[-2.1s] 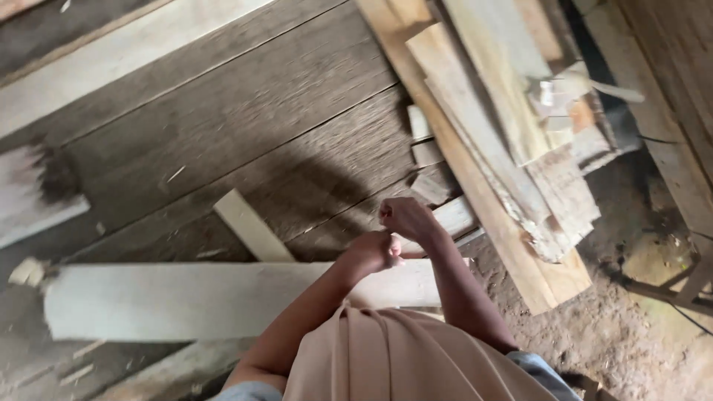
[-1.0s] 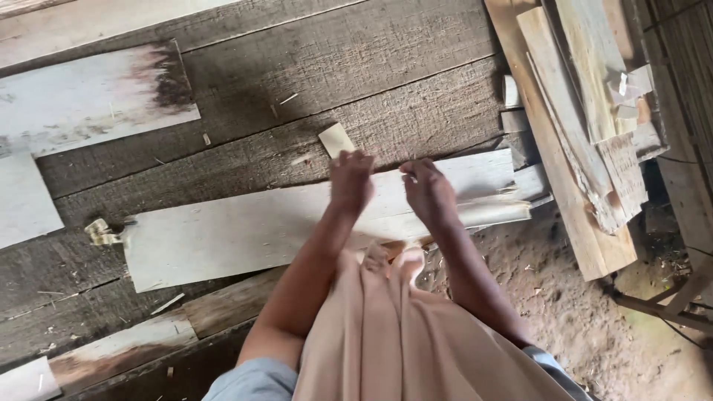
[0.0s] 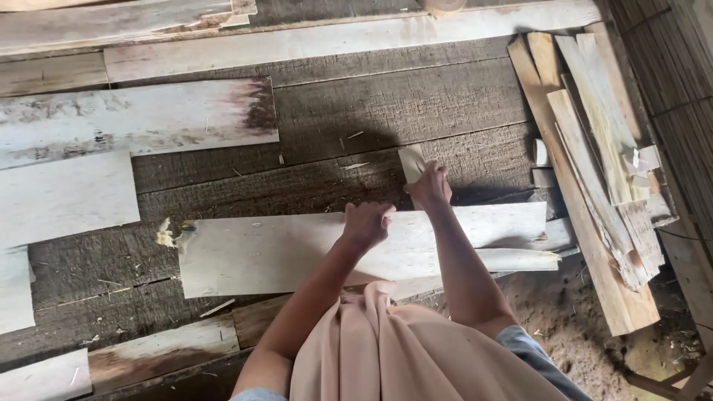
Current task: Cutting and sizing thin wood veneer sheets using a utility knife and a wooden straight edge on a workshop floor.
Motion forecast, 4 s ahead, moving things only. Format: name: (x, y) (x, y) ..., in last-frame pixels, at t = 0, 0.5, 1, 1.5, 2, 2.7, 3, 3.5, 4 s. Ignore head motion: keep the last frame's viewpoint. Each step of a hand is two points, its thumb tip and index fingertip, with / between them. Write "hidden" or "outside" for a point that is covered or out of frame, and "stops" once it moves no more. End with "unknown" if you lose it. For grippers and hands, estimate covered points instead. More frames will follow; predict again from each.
long pale veneer sheet: (312, 252) (266, 235) (254, 247) stops
wooden straight edge: (417, 173) (445, 115) (433, 188) stops
red utility knife: hidden hidden (426, 204) (333, 198) (296, 178) (278, 132) (276, 127) stops
veneer sheet with dark stained end: (128, 120) (128, 120) (128, 120) (128, 120) (177, 150) (169, 158) (171, 156) (184, 151) (171, 144)
left hand: (384, 221)/(391, 210) (334, 194)/(340, 187) (334, 195)/(333, 182) (243, 202)/(231, 182) (160, 159)/(127, 147) (170, 147)/(137, 134) (171, 146)/(130, 134) (165, 143)/(126, 127) (149, 138)/(117, 126)
right hand: (409, 185)/(429, 168) (441, 127)/(456, 105) (409, 165)/(403, 157) (305, 152)/(310, 155) (263, 124)/(279, 124) (255, 105)/(268, 101) (261, 102)/(272, 93) (262, 101)/(270, 89) (257, 97)/(267, 88)

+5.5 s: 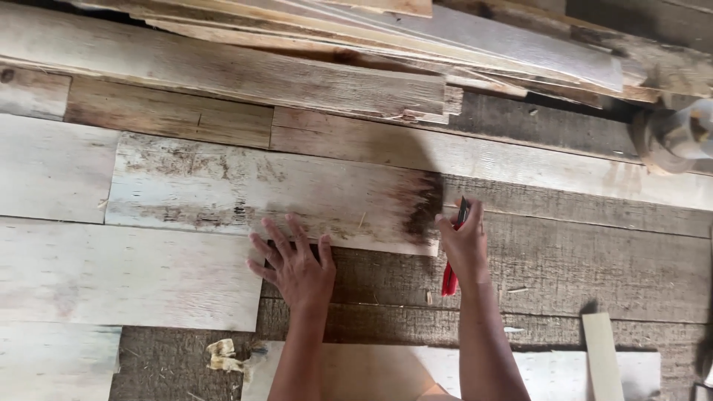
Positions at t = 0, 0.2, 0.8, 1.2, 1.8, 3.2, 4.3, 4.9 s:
long pale veneer sheet: (384, 374) (384, 374) (327, 347) (337, 344) (340, 350) (328, 344) stops
wooden straight edge: (604, 365) (604, 365) (604, 365) (560, 348) (552, 370) (502, 344) (489, 336) (479, 340)
red utility knife: (455, 251) (455, 297) (536, 382) (559, 353) (543, 381) (512, 395) (506, 397) (572, 380)
left hand: (322, 236)/(288, 215) (338, 246)/(303, 222) (469, 389)/(481, 346) (483, 390)/(494, 331) (492, 384)/(480, 321) (479, 358)/(479, 318) (491, 362)/(484, 320) (490, 371)/(485, 317)
right hand: (438, 219)/(454, 205) (443, 264)/(449, 252) (513, 387)/(523, 370) (556, 360)/(563, 344) (533, 374)/(548, 339) outside/(514, 362) outside/(515, 358) (568, 364)/(560, 354)

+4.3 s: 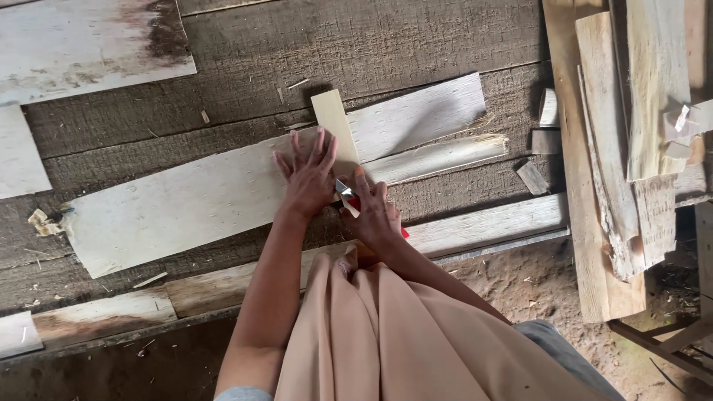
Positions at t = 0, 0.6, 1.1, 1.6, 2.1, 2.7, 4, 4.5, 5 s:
red utility knife: (354, 203) (416, 173) (349, 135) (361, 174) (365, 193) (371, 205) (364, 189) (368, 202) (372, 183)
left hand: (346, 178)/(335, 140) (349, 187)/(335, 136) (344, 194)/(335, 139) (337, 191)/(331, 138) (339, 189)/(329, 133) (344, 190)/(332, 132) (346, 194)/(333, 137) (342, 190)/(334, 133) (340, 197)/(334, 139)
right hand: (344, 210)/(362, 167) (407, 157)/(407, 152) (345, 140)/(351, 139) (345, 145)/(349, 142) (356, 182)/(364, 178) (368, 207)/(376, 205) (356, 178)/(362, 174) (369, 211)/(376, 208) (360, 164)/(369, 165)

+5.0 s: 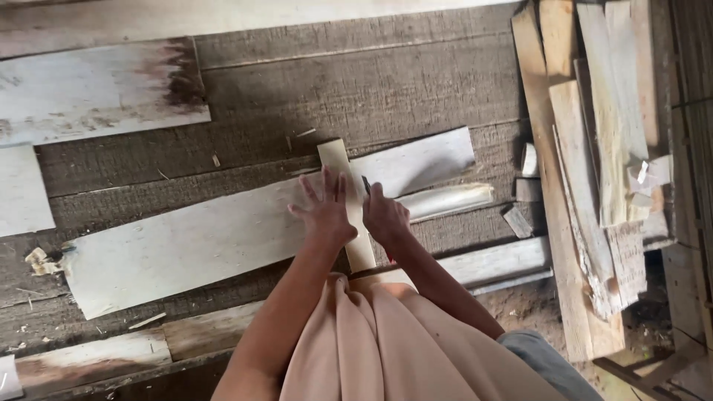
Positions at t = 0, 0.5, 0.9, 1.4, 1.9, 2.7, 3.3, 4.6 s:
long pale veneer sheet: (206, 238) (206, 238) (206, 238) (206, 238) (206, 238) (206, 238) (206, 238) (225, 263)
wooden straight edge: (348, 205) (348, 205) (348, 205) (348, 205) (347, 207) (333, 192) (329, 193) (382, 151)
red utility knife: (377, 217) (370, 204) (365, 215) (375, 241) (376, 231) (482, 185) hidden (349, 175)
short wide white veneer piece: hidden hidden hidden (416, 160) (416, 160) (419, 163) (459, 133) (459, 133)
left hand: (346, 230)/(341, 175) (342, 226)/(341, 174) (350, 222)/(341, 168) (350, 221)/(338, 164) (327, 211)/(315, 169) (330, 218)/(346, 187) (313, 213)/(312, 170) (330, 260)/(333, 271)
right hand: (366, 199)/(373, 200) (355, 178)/(359, 178) (370, 226)/(375, 222) (375, 246)/(379, 244) (366, 240)/(377, 235) (474, 161)/(484, 159) (461, 176)/(491, 166) (357, 200)/(355, 171)

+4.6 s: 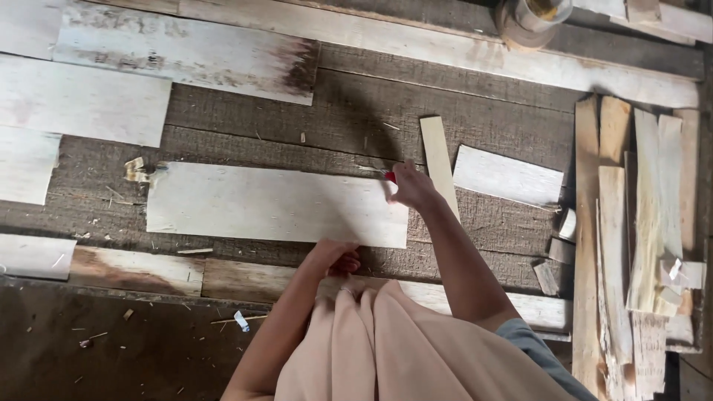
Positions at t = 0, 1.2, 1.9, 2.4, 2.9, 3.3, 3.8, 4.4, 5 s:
long pale veneer sheet: (276, 206) (365, 138) (374, 131) stops
red utility knife: (391, 177) (451, 213) (412, 220) (411, 215) (414, 225) (416, 238) (416, 256) (419, 263) (410, 238)
left hand: (357, 241)/(355, 254) (352, 207)/(343, 197) (391, 243)/(390, 197) (391, 244)/(390, 197) (393, 242)/(390, 194) (393, 239)/(389, 193) (393, 238)/(386, 192) (394, 236)/(386, 187) (398, 234)/(386, 184)
right hand: (392, 200)/(397, 176) (442, 221)/(454, 204) (403, 187)/(407, 188) (401, 184)/(406, 186) (407, 199)/(408, 199) (406, 210)/(410, 212) (406, 227)/(411, 229) (408, 235)/(412, 239) (410, 242)/(414, 247)

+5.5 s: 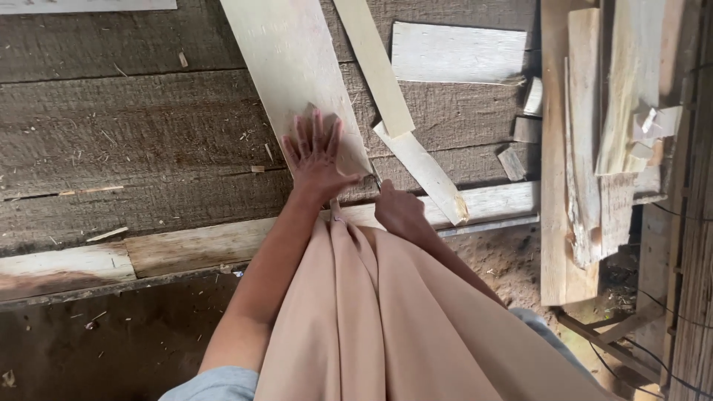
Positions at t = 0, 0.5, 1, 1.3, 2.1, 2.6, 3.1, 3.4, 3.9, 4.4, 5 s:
long pale veneer sheet: (290, 69) (298, 65) (313, 51) (269, 169) (219, 179) stops
wooden straight edge: (373, 61) (373, 61) (403, 109) (377, 59) (405, 133) (349, 139) (342, 137) (339, 138) (336, 145) stops
red utility knife: (379, 185) (383, 172) (427, 167) (413, 151) (413, 218) (367, 193) (375, 206) (367, 198) (410, 179) (378, 163) (352, 134)
left hand: (362, 181)/(339, 125) (300, 135)/(276, 119) (257, 137)/(258, 121) (198, 145)/(207, 143) (275, 120)/(265, 108) (330, 160)/(320, 122) (346, 168)/(331, 126) (350, 171)/(332, 127) (342, 173)/(330, 126) stops
right hand: (383, 203)/(388, 204) (376, 194)/(384, 184) (413, 167)/(425, 156) (401, 160)/(420, 142) (398, 193)/(404, 192) (357, 196)/(377, 161) (351, 202)/(372, 166) (354, 204)/(370, 167) (398, 158)/(404, 151) (363, 121)/(365, 122) (337, 122)/(345, 119)

